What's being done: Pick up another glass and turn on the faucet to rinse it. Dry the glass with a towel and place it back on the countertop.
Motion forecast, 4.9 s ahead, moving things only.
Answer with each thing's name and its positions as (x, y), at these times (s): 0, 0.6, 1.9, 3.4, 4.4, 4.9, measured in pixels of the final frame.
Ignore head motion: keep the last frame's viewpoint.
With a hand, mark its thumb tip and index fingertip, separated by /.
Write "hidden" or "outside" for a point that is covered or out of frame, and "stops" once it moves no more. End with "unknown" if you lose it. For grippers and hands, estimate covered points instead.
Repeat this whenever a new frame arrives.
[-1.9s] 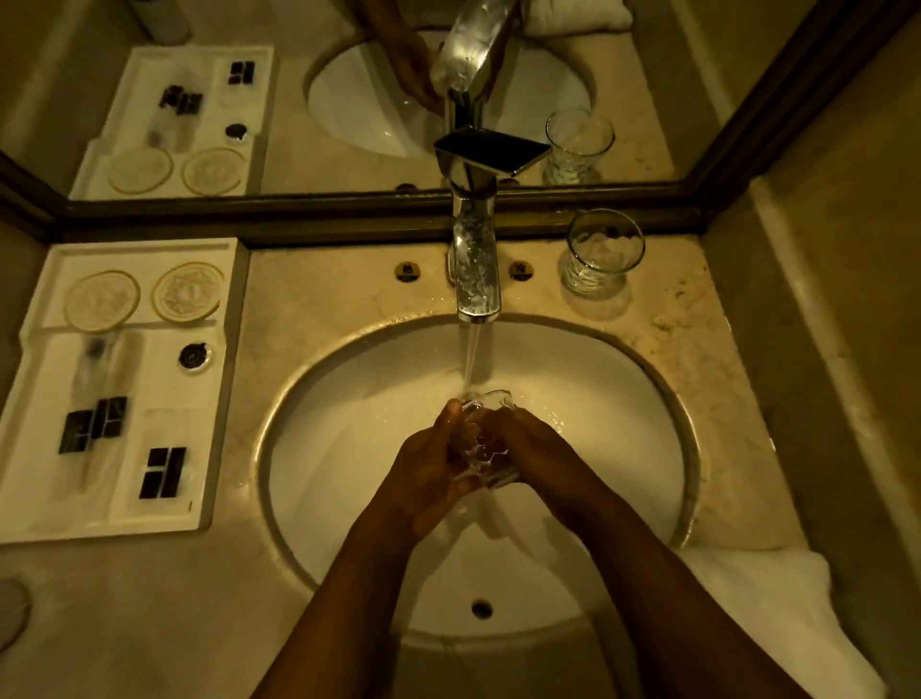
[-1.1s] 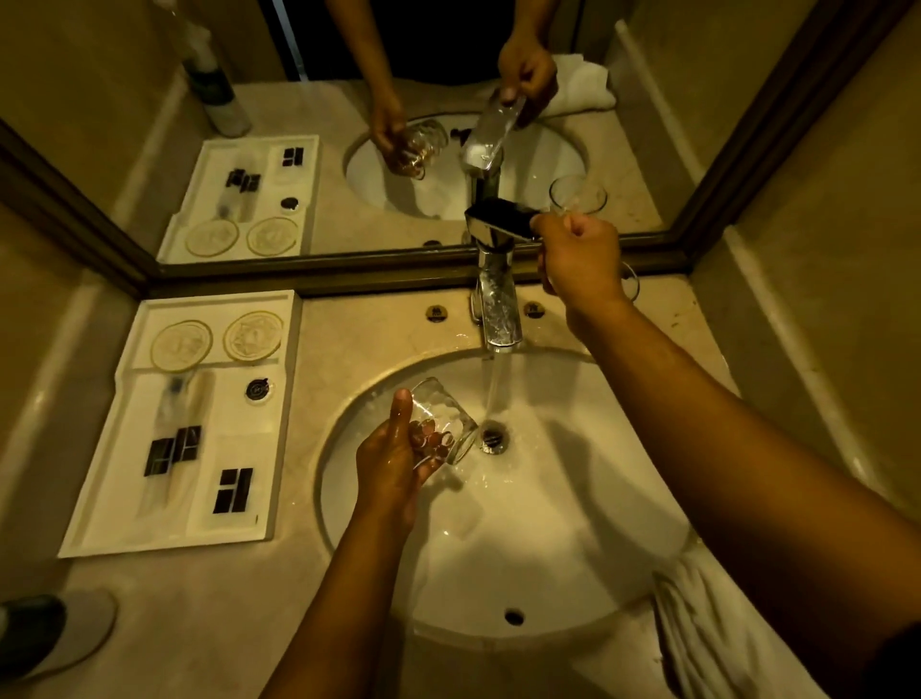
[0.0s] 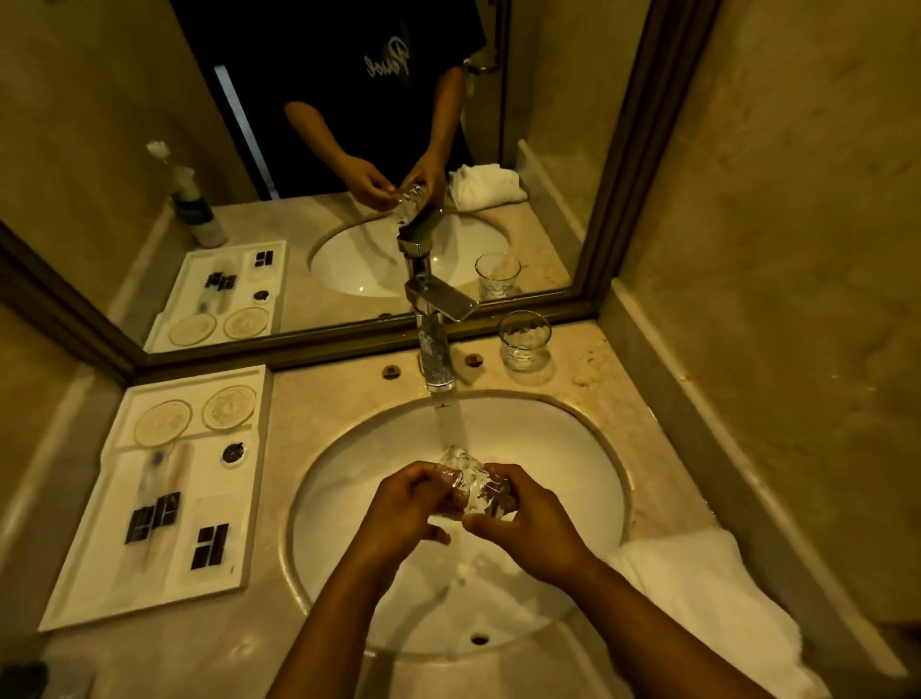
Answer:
clear drinking glass: (472, 483) (478, 565) hidden hidden (520, 640) (541, 543)
white hand towel: (712, 605) (732, 632) (613, 615) (561, 621) (568, 653) (587, 619)
left hand: (447, 474)/(458, 480) (460, 557)/(471, 558) (564, 587)/(580, 584) (538, 636)/(554, 611) (536, 639)/(554, 599) (547, 573)/(571, 568)
right hand: (464, 521)/(482, 470) (582, 638)/(627, 545) (557, 531)/(530, 525) (505, 616)/(488, 525) (505, 627)/(487, 530) unknown

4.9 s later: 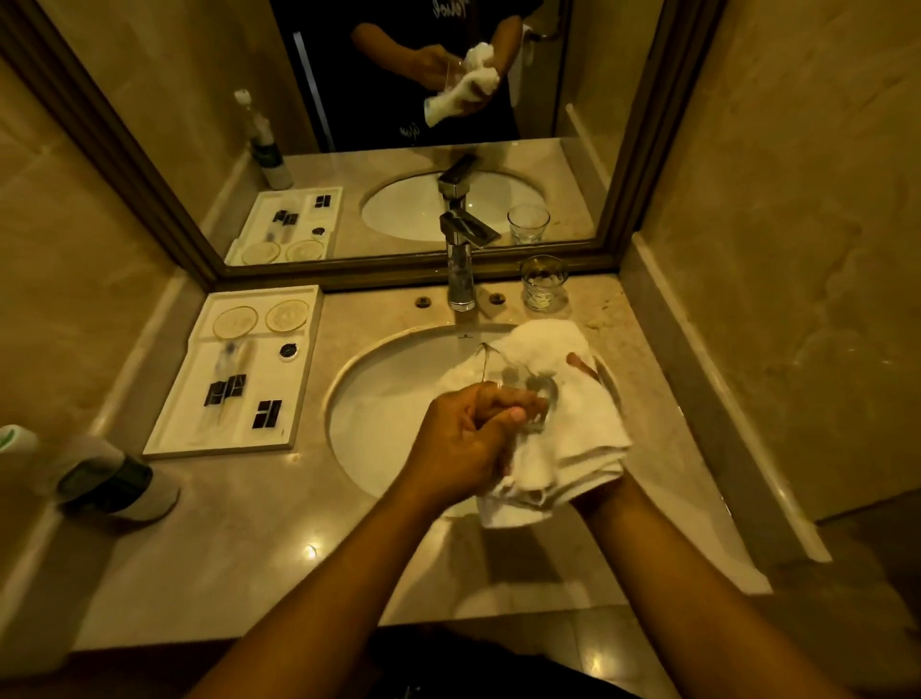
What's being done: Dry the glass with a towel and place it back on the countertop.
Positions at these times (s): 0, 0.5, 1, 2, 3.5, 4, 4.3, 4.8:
clear drinking glass: (514, 386) (517, 395) (520, 385) (494, 406) (462, 445) (453, 387) (461, 410) (466, 404)
white hand towel: (543, 449) (564, 425) (566, 437) (572, 463) (483, 455) (499, 448) (487, 420) (510, 461)
left hand: (517, 411)/(533, 402) (511, 428)/(531, 418) (488, 361)/(506, 360) (501, 378)/(491, 382) (472, 408)/(487, 433) (472, 358)/(469, 363) (443, 372)/(448, 383) (481, 384)/(472, 377)

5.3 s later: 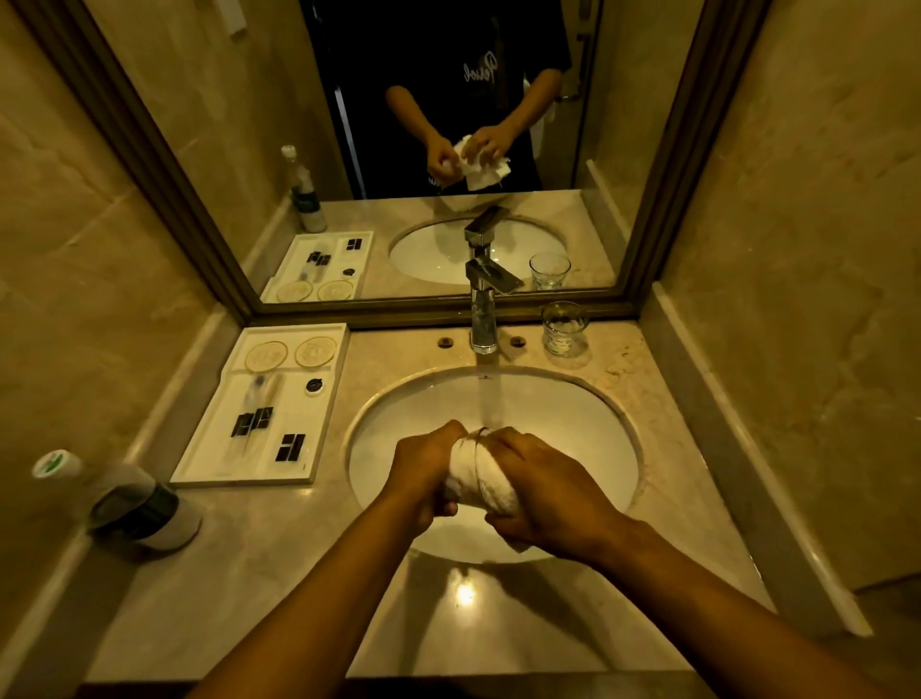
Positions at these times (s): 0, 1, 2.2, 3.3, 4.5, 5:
clear drinking glass: (463, 470) (457, 487) (505, 455) (518, 408) (617, 332) (625, 332)
white hand towel: (486, 476) (487, 486) (580, 433) (618, 454) (656, 386) (657, 389)
left hand: (460, 435)/(466, 456) (471, 457)/(478, 480) (523, 484)/(514, 482) (527, 423)/(517, 433) (630, 337)/(621, 342) (638, 351)/(632, 324)
right hand: (484, 515)/(471, 432) (492, 511)/(457, 456) (584, 428)/(546, 424) (625, 451)/(600, 437) (653, 380)/(670, 386) (653, 381)/(669, 388)

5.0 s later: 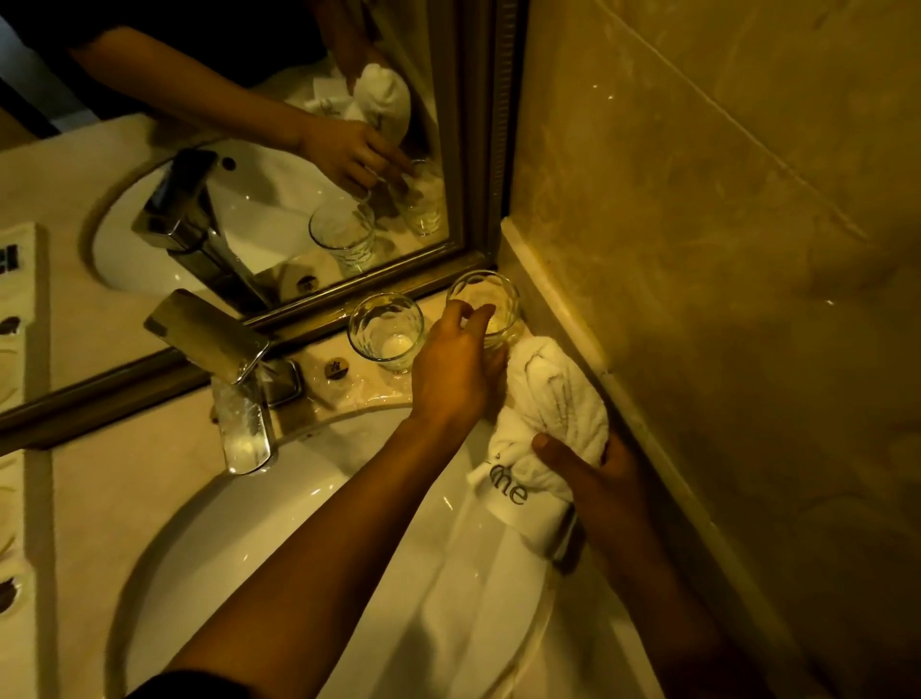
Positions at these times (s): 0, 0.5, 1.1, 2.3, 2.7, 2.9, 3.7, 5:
clear drinking glass: (387, 333) (386, 331) (410, 454) outside outside outside outside outside
white hand towel: (544, 432) (523, 441) (474, 450) outside outside outside outside outside
left hand: (505, 352)/(487, 307) (429, 337)/(345, 320) (462, 496)/(395, 418) outside outside outside outside outside
right hand: (534, 445)/(559, 408) (506, 450)/(541, 410) (490, 496)/(499, 404) outside outside outside outside outside

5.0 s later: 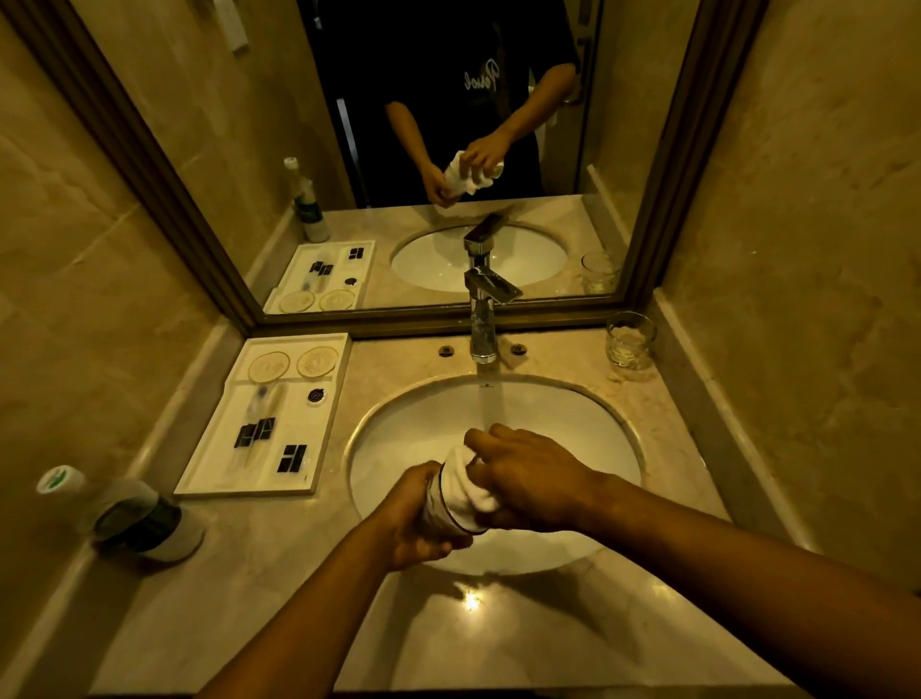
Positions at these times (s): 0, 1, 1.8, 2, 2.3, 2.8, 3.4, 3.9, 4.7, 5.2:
clear drinking glass: (448, 504) (431, 474) (484, 463) (486, 472) (477, 478) (496, 449) (506, 454) (548, 432) (498, 393) (536, 444)
white hand towel: (469, 487) (480, 431) (525, 421) (522, 429) (506, 406) (503, 381) (523, 378) (547, 390) (553, 378) (602, 454)
left hand: (449, 464)/(475, 497) (439, 445)/(462, 477) (457, 427)/(485, 437) (487, 465)/(476, 468) (471, 460)/(480, 466) (494, 438)/(503, 437) (505, 462)/(515, 454) (521, 463)/(543, 449) (505, 401)/(518, 398) (541, 452)/(542, 461)
right hand: (479, 519)/(475, 480) (506, 462)/(504, 420) (553, 420)/(506, 410) (541, 421)/(505, 412) (496, 448)/(505, 411) (517, 378)/(496, 388) (521, 407)/(513, 394) (566, 390)/(512, 395) (560, 381)/(512, 379) (620, 456)/(562, 445)

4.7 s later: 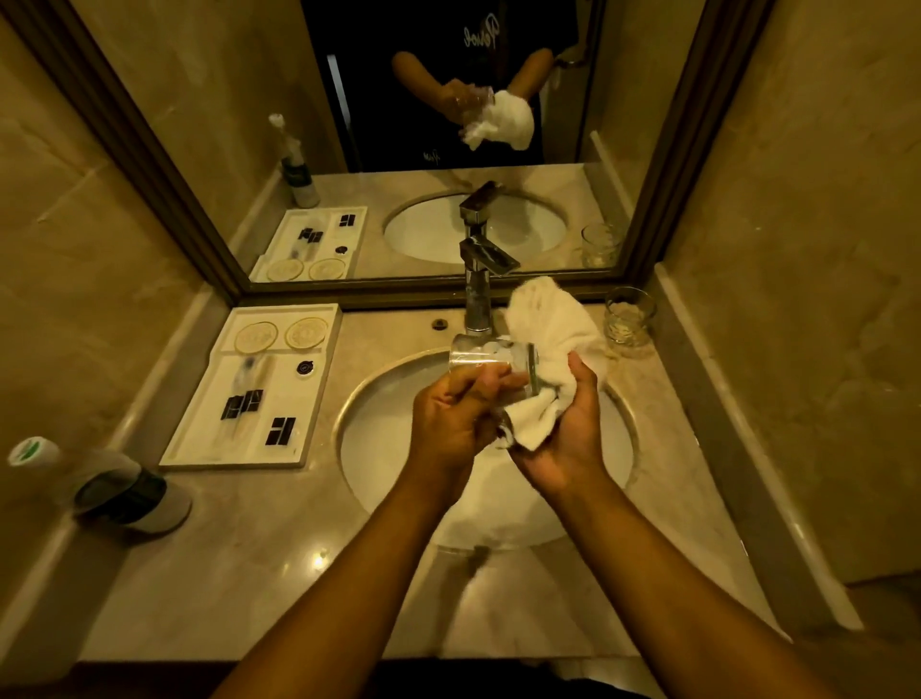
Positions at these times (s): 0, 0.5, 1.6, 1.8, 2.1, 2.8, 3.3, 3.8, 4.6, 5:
clear drinking glass: (627, 319) (627, 319) (627, 319) (627, 319) (627, 319) (627, 319) (631, 325) (624, 317) (489, 393) (359, 352)
clear drinking glass: (492, 368) (531, 421) (589, 313) (587, 310) (578, 309) (574, 305) (576, 307) (578, 304) (405, 386) (253, 338)
white hand towel: (551, 353) (595, 433) (708, 511) (691, 515) (683, 520) (675, 519) (675, 519) (675, 519) (675, 519) hidden
left hand: (499, 376)/(514, 373) (535, 428)/(536, 438) (608, 339)/(576, 295) (603, 335)/(578, 292) (595, 333)/(569, 293) (595, 325)/(562, 294) (590, 326)/(553, 289) (599, 324)/(565, 289) (421, 406)/(384, 364) (280, 343)/(228, 327)
right hand: (557, 356)/(507, 354) (616, 434)/(556, 422) (821, 538)/(854, 580) (750, 539)/(786, 549) (661, 532)/(701, 526) (649, 419)/(702, 402) (603, 320)/(657, 317) (601, 308)/(649, 302) (446, 400)/(494, 370) (316, 365)/(360, 326)

